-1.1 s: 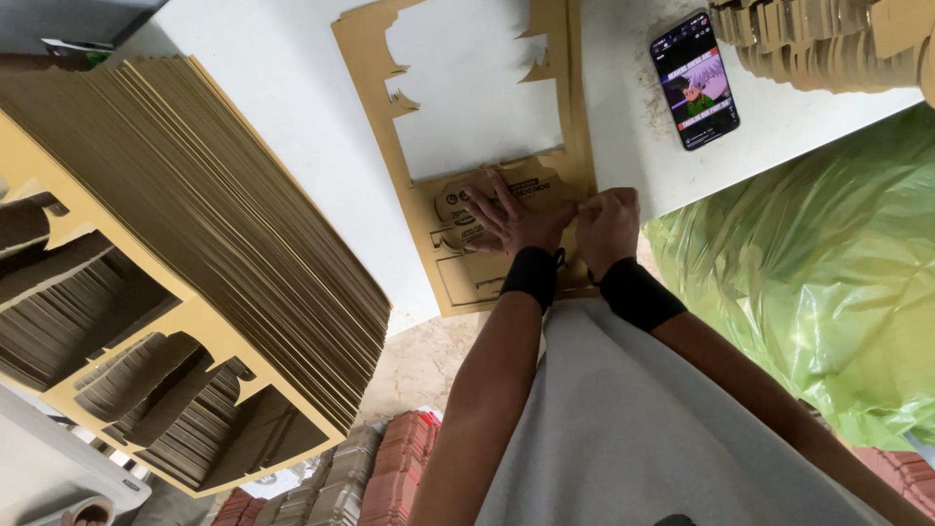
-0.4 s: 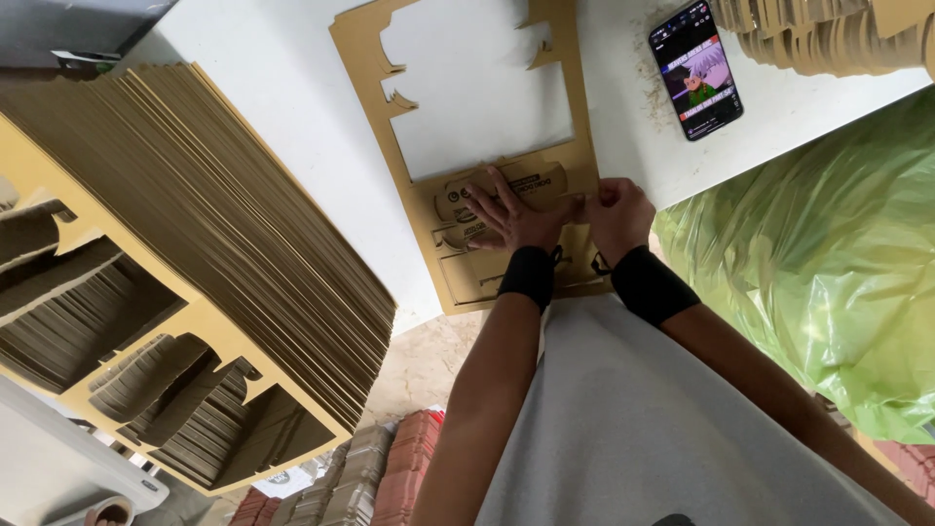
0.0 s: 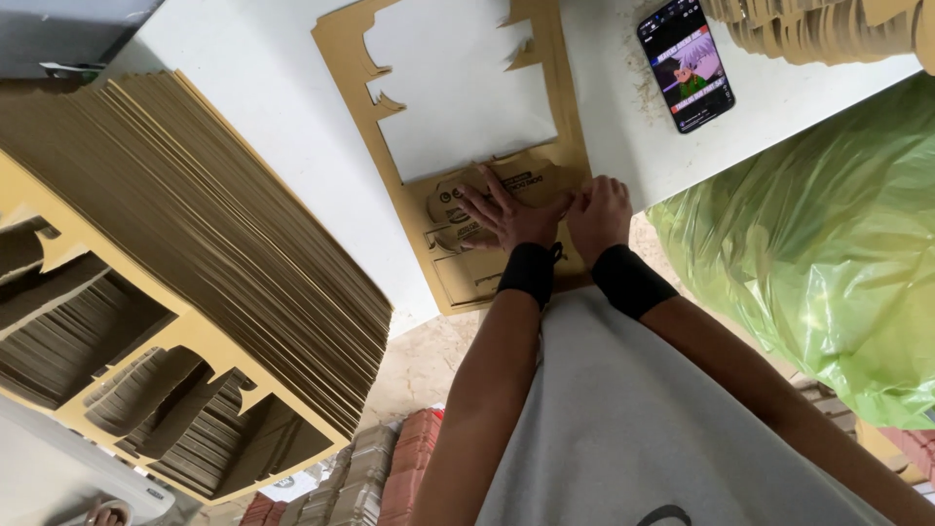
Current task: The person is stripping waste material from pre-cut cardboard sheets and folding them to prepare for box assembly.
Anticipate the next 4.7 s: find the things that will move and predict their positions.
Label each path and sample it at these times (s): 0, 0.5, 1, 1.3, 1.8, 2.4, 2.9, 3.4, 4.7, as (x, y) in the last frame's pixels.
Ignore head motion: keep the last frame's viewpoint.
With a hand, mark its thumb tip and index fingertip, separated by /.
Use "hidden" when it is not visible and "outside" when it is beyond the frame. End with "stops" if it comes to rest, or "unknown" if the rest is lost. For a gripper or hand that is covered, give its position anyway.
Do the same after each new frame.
left hand: (573, 188)/(477, 167) (570, 190)/(479, 165) (573, 188)/(478, 167) (571, 191)/(476, 166) (561, 190)/(479, 169) (557, 200)/(478, 166) (555, 198)/(479, 165) (551, 213)/(474, 172) (443, 199)/(409, 163)
right hand: (579, 196)/(585, 198) (584, 196)/(599, 185) (586, 193)/(593, 192) (580, 201)/(588, 197) (576, 186)/(585, 190) (584, 184)/(589, 184) (574, 180)/(570, 185) (576, 173)/(574, 175) (582, 165)/(592, 179)

